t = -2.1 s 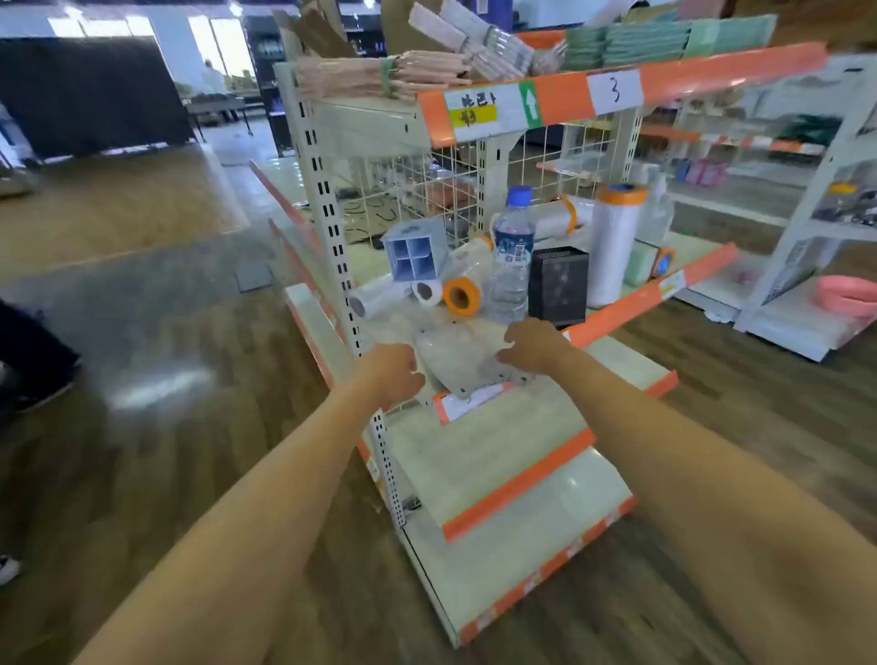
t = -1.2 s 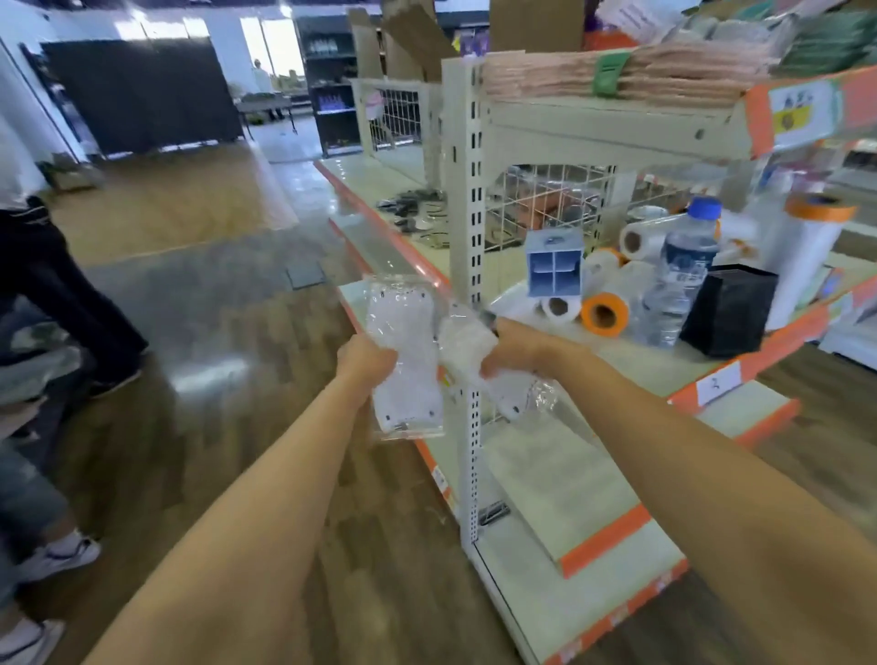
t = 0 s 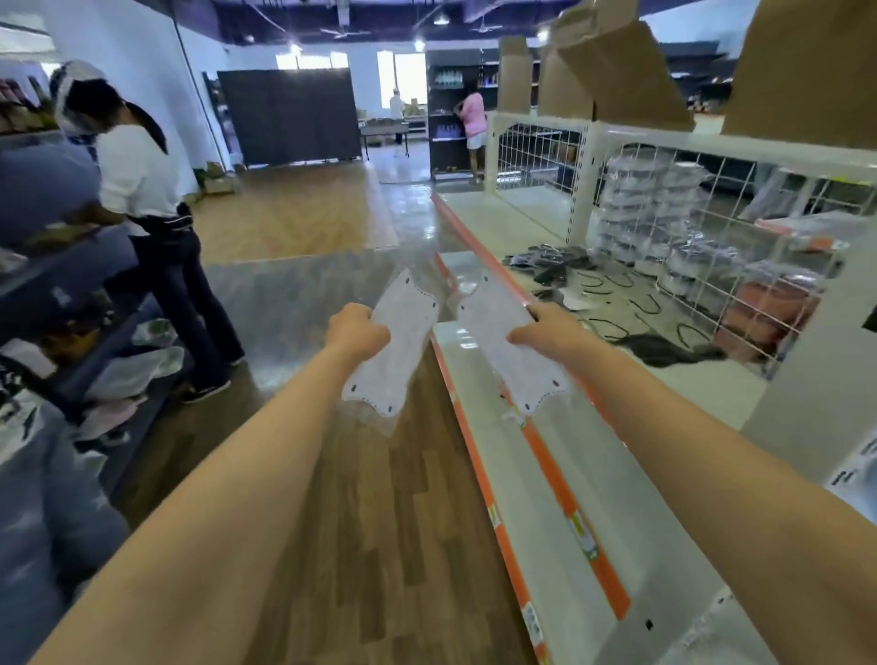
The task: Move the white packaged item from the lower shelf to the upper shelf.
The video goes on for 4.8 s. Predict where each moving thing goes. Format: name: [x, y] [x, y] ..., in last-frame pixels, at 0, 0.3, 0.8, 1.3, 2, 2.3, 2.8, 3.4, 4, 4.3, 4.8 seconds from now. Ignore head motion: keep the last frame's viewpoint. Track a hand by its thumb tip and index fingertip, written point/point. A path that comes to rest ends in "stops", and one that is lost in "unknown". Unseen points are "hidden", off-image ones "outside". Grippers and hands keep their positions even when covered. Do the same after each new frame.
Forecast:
black item on white card in clear bag: [392, 346] [377, 299] [405, 238] [393, 228] [387, 209] [395, 191] [417, 186] [459, 184] [492, 180] [497, 187] [500, 198]
black item on white card in clear bag: [511, 343] [478, 300] [477, 242] [451, 228] [432, 223] [434, 195] [454, 191] [488, 190] [510, 188] [506, 197] [502, 213]
left hand: [374, 335]/[363, 328] [362, 297]/[360, 293] [393, 237]/[395, 234] [389, 224]/[390, 224] [384, 205]/[383, 205] [391, 188]/[390, 186] [412, 182]/[414, 178] [458, 181]/[457, 180] [489, 181]/[489, 176] [496, 185]/[497, 182] [502, 196]/[502, 192]
right hand: [505, 333]/[508, 325] [486, 298]/[486, 291] [488, 236]/[493, 232] [460, 223]/[460, 219] [437, 212]/[435, 215] [442, 189]/[440, 190] [462, 188]/[460, 182] [497, 185]/[493, 180] [517, 187]/[512, 183] [513, 194]/[507, 190] [507, 205]/[509, 209]

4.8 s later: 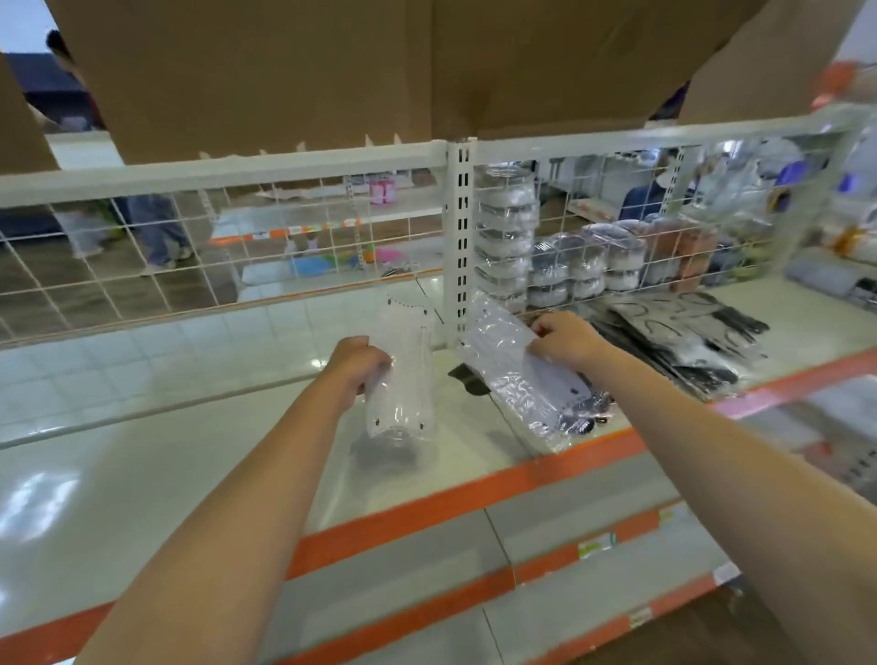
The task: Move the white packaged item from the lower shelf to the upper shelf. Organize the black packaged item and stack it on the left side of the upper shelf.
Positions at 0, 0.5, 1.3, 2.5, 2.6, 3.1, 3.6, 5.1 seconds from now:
black item on white card in clear bag: [400, 373] [503, 336] [563, 291] [420, 311] [446, 319] [510, 351] [558, 342] [533, 258]
black item on white card in clear bag: [528, 373] [604, 352] [668, 278] [431, 300] [455, 315] [514, 351] [562, 342] hidden
black item on white card in clear bag: hidden hidden hidden hidden hidden [599, 345] [596, 325] [539, 254]
left hand: [383, 367]/[387, 358] [468, 327]/[493, 325] [556, 298]/[557, 285] [419, 309]/[420, 299] [447, 319]/[449, 310] [498, 346]/[503, 342] [551, 290]/[548, 312] [525, 256]/[526, 248]
right hand: [534, 349]/[542, 352] [631, 314]/[609, 328] [675, 272]/[680, 261] [473, 286]/[478, 286] [470, 294]/[484, 301] [614, 347]/[618, 334] [588, 305]/[585, 316] [568, 254]/[542, 254]

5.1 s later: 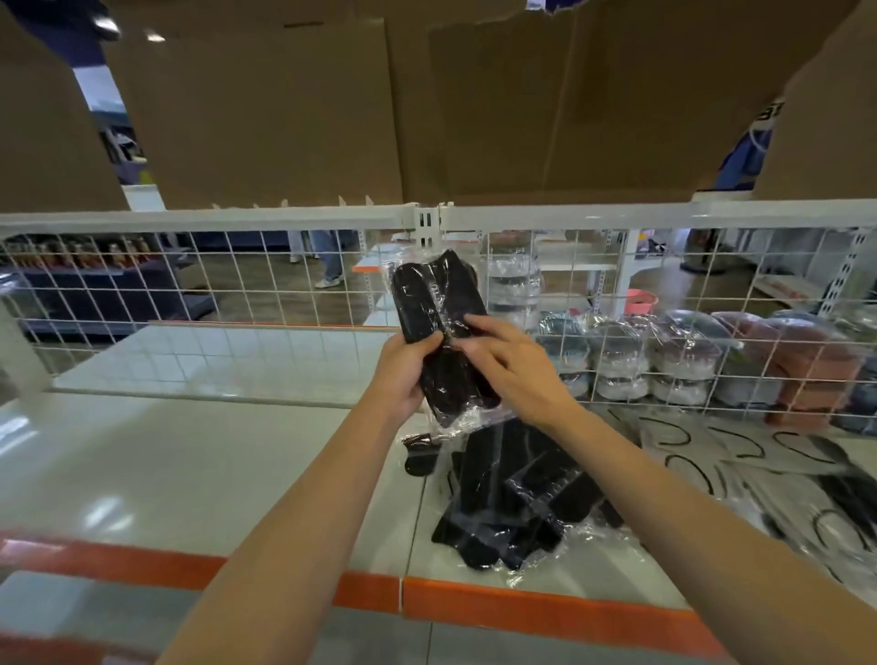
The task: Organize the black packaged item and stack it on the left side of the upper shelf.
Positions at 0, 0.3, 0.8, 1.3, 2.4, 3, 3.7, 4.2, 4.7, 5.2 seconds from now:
black item on white card in clear bag: [440, 339] [419, 328] [423, 378] [467, 405] [298, 392] [295, 452] [280, 441] [123, 427] [96, 413] [91, 411]
black item on white card in clear bag: [449, 336] [454, 325] [478, 373] [478, 406] [282, 391] [248, 441] [233, 430] [67, 415] [34, 401] [29, 402]
left hand: [442, 334]/[448, 326] [440, 324]/[438, 311] [422, 350]/[433, 354] [469, 388]/[470, 373] [259, 390]/[256, 378] [238, 452]/[215, 445] [226, 454]/[207, 438] [61, 420]/[41, 409] outside/[9, 443] [87, 425]/[96, 422]
right hand: [463, 343]/[452, 336] [481, 336]/[492, 341] [505, 361]/[494, 367] [451, 347]/[455, 279] [340, 414]/[342, 392] [324, 444]/[326, 425] [306, 444]/[328, 428] [146, 431]/[158, 419] [119, 411]/[138, 408] [151, 420]/[171, 401]

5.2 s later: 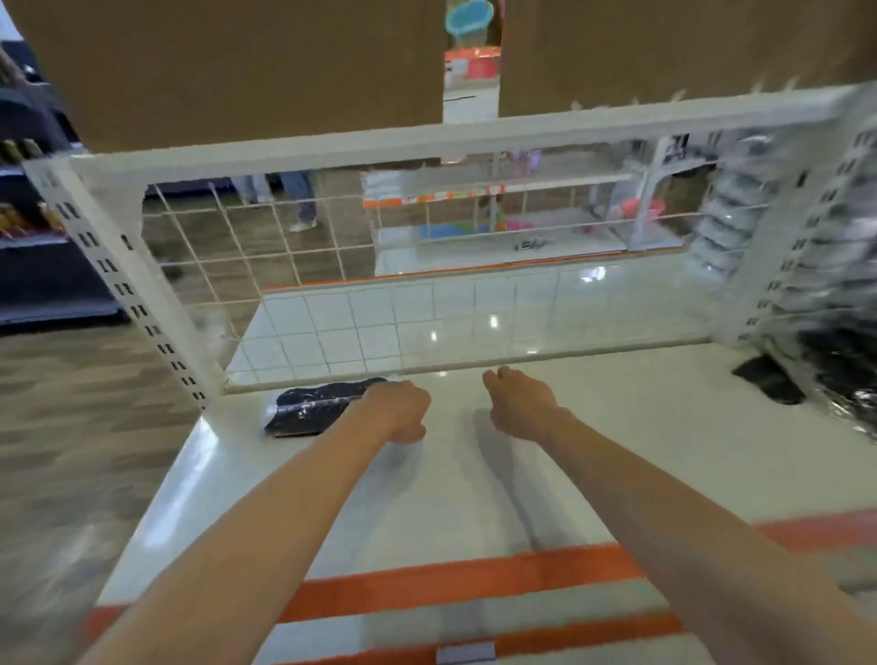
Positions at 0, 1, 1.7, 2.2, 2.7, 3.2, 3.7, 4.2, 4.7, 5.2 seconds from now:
bunch of black items in clear bags: hidden outside outside outside [822, 375] outside [845, 355] outside outside outside
black item in clear bag: hidden hidden hidden hidden outside outside [858, 354] hidden hidden hidden
left hand: [418, 421]/[410, 415] outside outside outside [831, 343]/[818, 346] outside [851, 332]/[847, 339] outside/[873, 337] outside outside
right hand: [493, 401]/[487, 375] outside outside outside outside outside outside outside outside outside

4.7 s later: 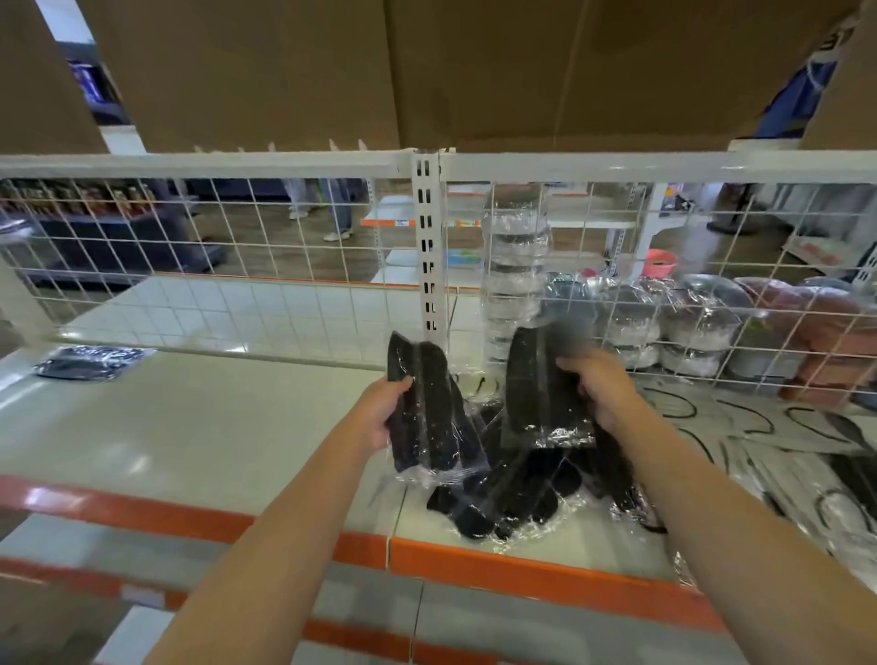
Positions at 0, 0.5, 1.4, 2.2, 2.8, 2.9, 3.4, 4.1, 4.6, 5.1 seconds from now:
bunch of black items in clear bags: [428, 409] [428, 364] [317, 361] [296, 411] [45, 444] [42, 427] [67, 369] [82, 367] stops
black item in clear bag: [548, 384] [434, 364] hidden hidden hidden hidden hidden hidden hidden hidden
left hand: [415, 382]/[427, 383] [423, 368]/[422, 353] [240, 372]/[225, 354] [234, 441]/[233, 416] outside outside outside [93, 381]/[112, 377] [235, 481]/[262, 467] [461, 465]/[459, 449]
right hand: [554, 368]/[560, 368] [433, 390]/[434, 370] [356, 371]/[355, 352] [326, 415]/[329, 397] [79, 438]/[71, 434] [67, 420]/[67, 416] [93, 374]/[99, 372] [142, 391]/[161, 375] [277, 521]/[302, 494] [494, 567]/[511, 549]

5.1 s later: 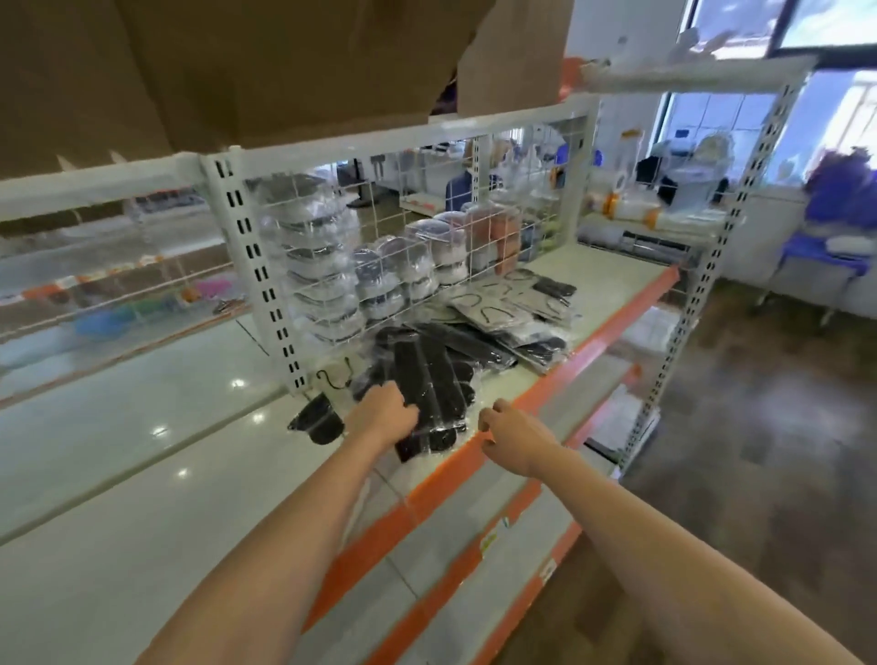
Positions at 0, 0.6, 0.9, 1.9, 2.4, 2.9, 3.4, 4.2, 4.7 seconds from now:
bunch of black items in clear bags: [425, 384] [384, 358] [379, 353] [329, 385] [345, 372] [355, 388] [344, 398] [382, 359] [340, 358]
black item in clear bag: hidden [439, 342] [430, 320] [321, 390] hidden hidden hidden hidden hidden
black item in clear bag: hidden [432, 407] [432, 407] [418, 377] [420, 398] [424, 361] [342, 404] hidden hidden
black item in clear bag: hidden hidden hidden hidden hidden hidden [420, 396] [400, 327] [328, 364]
left hand: [413, 404]/[397, 400] [386, 349]/[373, 346] [362, 334]/[368, 340] [304, 371]/[314, 381] [329, 367]/[333, 361] [325, 369]/[346, 381] [329, 401]/[328, 397] [346, 333]/[377, 343] [353, 374]/[344, 372]
right hand: [486, 435]/[480, 423] [455, 345]/[455, 336] [423, 307]/[438, 312] [399, 329]/[388, 319] [428, 348]/[426, 354] [406, 321]/[415, 316] [417, 379]/[413, 352] [395, 305]/[399, 309] [347, 380]/[326, 363]

